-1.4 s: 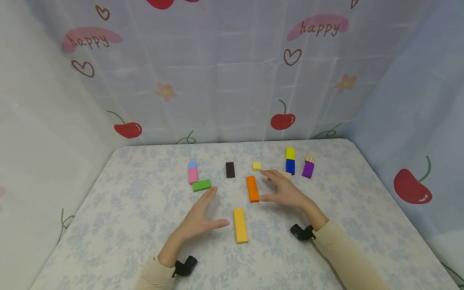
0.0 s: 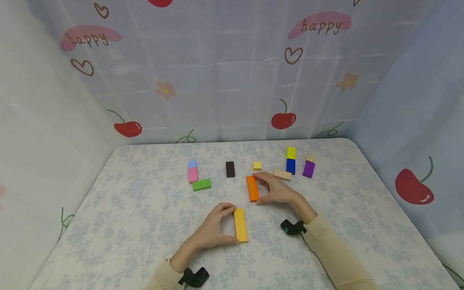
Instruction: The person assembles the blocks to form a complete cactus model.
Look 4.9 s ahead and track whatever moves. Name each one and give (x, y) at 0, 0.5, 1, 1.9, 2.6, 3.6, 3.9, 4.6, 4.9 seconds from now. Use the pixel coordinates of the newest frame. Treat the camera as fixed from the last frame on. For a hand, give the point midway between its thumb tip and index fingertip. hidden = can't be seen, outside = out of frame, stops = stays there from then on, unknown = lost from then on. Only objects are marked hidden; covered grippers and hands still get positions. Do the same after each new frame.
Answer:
long golden yellow block: (241, 226) (241, 225) (247, 232) (249, 235) stops
orange block: (253, 188) (253, 188) (247, 195) (245, 201) stops
left hand: (241, 223) (242, 225) (247, 232) (249, 234) (249, 234) (249, 234) (249, 234) (250, 221) (252, 218)
right hand: (256, 188) (255, 188) (250, 193) (248, 198) (249, 200) unknown

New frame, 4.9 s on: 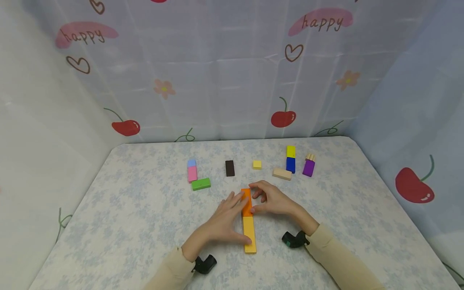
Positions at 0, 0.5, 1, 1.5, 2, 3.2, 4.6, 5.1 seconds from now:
small pale yellow cube: (257, 164) (257, 164) (257, 164) (257, 164) (257, 164) (246, 178) (245, 185) (245, 185)
right hand: (251, 197) (252, 193) (260, 164) (260, 162) (260, 164) (249, 178) (248, 184) (248, 184)

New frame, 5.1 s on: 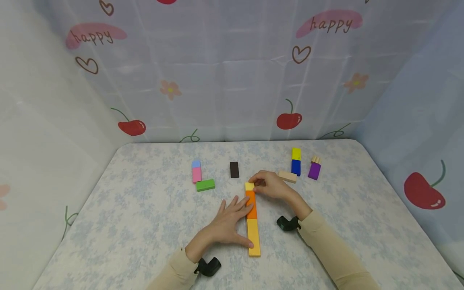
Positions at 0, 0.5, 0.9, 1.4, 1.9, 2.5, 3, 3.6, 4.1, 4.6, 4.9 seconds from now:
natural wood block: (288, 176) (288, 176) (288, 176) (288, 176) (287, 175) (287, 175) (288, 176) (285, 178) (273, 186) (267, 194) (266, 197)
right hand: (253, 186) (258, 184) (281, 182) (295, 176) (298, 178) (297, 178) (298, 178) (295, 179) (283, 187) (276, 194) (276, 197)

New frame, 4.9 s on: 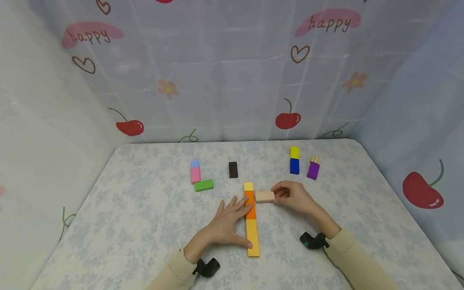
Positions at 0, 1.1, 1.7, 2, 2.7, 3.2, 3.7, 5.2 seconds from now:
right hand: (275, 196) (273, 199) (273, 199) (273, 199) (272, 199) (272, 197) (276, 188) (291, 165)

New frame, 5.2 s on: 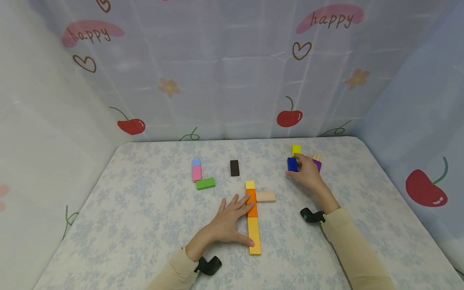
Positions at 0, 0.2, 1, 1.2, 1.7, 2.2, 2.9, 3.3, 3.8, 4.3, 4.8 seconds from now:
dark blue block: (292, 164) (290, 165) (286, 167) (286, 167) (285, 168) (283, 169) (275, 177) (272, 181) stops
right hand: (293, 163) (293, 164) (290, 166) (290, 166) (290, 167) (287, 169) (278, 177) (276, 180) stops

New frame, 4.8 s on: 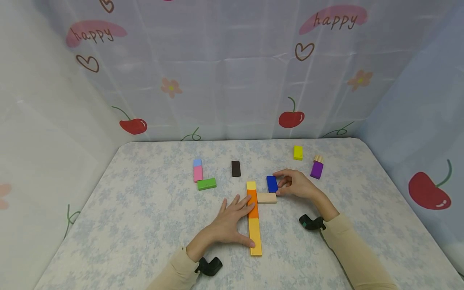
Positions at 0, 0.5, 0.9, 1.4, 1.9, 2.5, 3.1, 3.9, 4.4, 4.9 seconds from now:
short lemon yellow block: (298, 152) (298, 152) (298, 152) (298, 152) (298, 152) (297, 151) (291, 153) (289, 154) (279, 159) (273, 164)
right hand: (276, 184) (276, 184) (276, 184) (281, 174) (296, 149) (298, 150) (297, 153) (295, 154) (284, 158) (278, 163)

